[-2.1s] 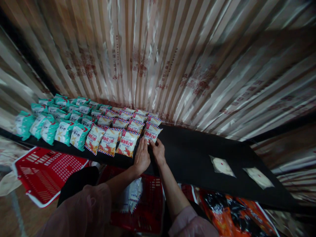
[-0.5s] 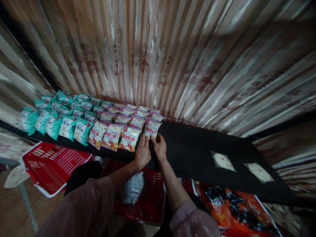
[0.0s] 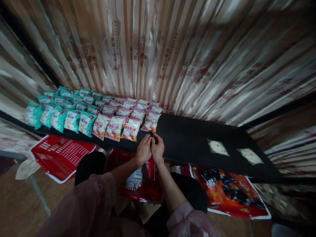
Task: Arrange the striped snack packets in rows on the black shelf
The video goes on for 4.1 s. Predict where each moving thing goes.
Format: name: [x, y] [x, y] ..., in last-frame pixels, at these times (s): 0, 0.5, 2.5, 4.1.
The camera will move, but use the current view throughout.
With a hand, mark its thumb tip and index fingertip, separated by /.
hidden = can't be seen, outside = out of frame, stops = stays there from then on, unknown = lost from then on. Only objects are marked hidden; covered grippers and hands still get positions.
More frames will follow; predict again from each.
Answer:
left hand: [149, 145]/[152, 138] [144, 163]/[147, 157] unknown
right hand: [154, 138]/[154, 135] [147, 158]/[141, 152] [140, 173]/[141, 171] [144, 176]/[143, 176]

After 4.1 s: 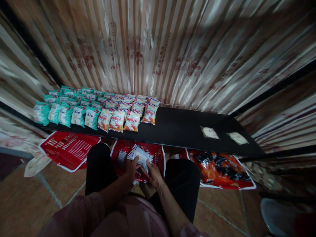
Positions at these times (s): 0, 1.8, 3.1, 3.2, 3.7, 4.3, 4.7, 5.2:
striped snack packet: [140, 159] [143, 164] [142, 163] [142, 163] [143, 163] [143, 161] [146, 158] [147, 157]
left hand: [138, 156]/[137, 156] [137, 172]/[144, 169] [138, 165]/[145, 162] [139, 164]/[145, 161] [144, 161]/[144, 158] [143, 158]/[143, 153] [145, 151]/[143, 147] [146, 150]/[145, 152]
right hand: [147, 160]/[146, 161] [148, 163]/[147, 163] [146, 160]/[141, 158] [144, 162]/[141, 157] [141, 166]/[141, 159] [146, 162]/[144, 159] [150, 158]/[146, 158] [152, 157]/[146, 156]

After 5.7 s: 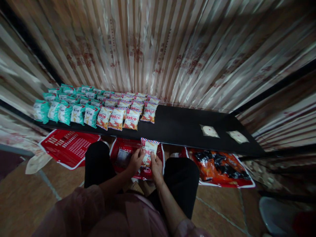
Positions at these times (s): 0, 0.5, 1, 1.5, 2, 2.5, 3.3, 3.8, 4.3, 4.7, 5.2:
striped snack packet: [148, 153] [146, 151] [149, 148] [150, 143] [151, 135] [152, 127] [152, 120] [149, 118] stops
left hand: [145, 150]/[146, 151] [141, 147]/[142, 148] [143, 147]/[144, 145] [145, 146]/[144, 140] [147, 137]/[146, 134] [147, 132]/[146, 125] [149, 134]/[147, 123] [147, 133]/[145, 122] [146, 133]/[145, 123] stops
right hand: [152, 153]/[147, 152] [148, 154]/[146, 152] [147, 156]/[148, 152] [150, 151]/[149, 147] [150, 141]/[150, 139] [152, 133]/[151, 132] [151, 126]/[151, 125] [149, 124]/[149, 122] [149, 124]/[150, 120] stops

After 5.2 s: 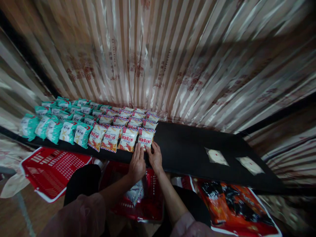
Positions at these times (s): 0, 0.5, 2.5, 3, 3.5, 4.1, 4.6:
striped snack packet: hidden hidden [139, 184] [138, 185] [138, 187] [140, 189] [140, 191]
left hand: [141, 160]/[144, 147] [142, 161]/[144, 147] [128, 186]/[131, 187] [130, 199]/[135, 193] [132, 204]/[137, 198] [127, 209]/[136, 199] [130, 208]/[136, 197]
right hand: [148, 147]/[150, 142] [148, 147]/[152, 142] [133, 186]/[133, 183] [139, 183]/[139, 191] [143, 183]/[142, 186] [144, 187]/[145, 188] [144, 189]/[144, 191]

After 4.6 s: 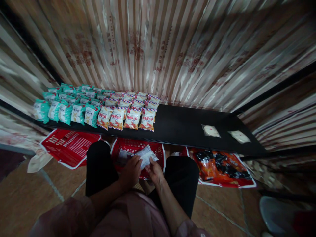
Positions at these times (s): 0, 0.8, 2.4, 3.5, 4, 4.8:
striped snack packet: [146, 157] [145, 159] [142, 163] [149, 156] [150, 155] [166, 139]
left hand: [139, 168]/[143, 161] [140, 170]/[146, 162] [144, 159]/[140, 157] [148, 156]/[146, 155] [146, 155]/[146, 154] [162, 139]/[162, 140]
right hand: [149, 156]/[149, 158] [148, 157]/[148, 160] [144, 163]/[142, 161] [154, 156]/[151, 156] [156, 155]/[151, 154] [169, 145]/[166, 143]

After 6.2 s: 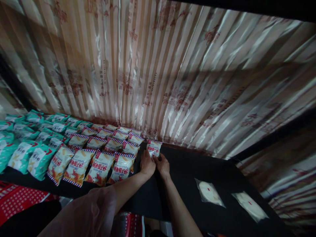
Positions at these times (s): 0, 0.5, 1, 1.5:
striped snack packet: [154, 149] [150, 142] [148, 140] [148, 141]
right hand: [155, 156]/[156, 153] [152, 148]/[154, 145] [150, 146]/[154, 142] [153, 150]/[156, 146]

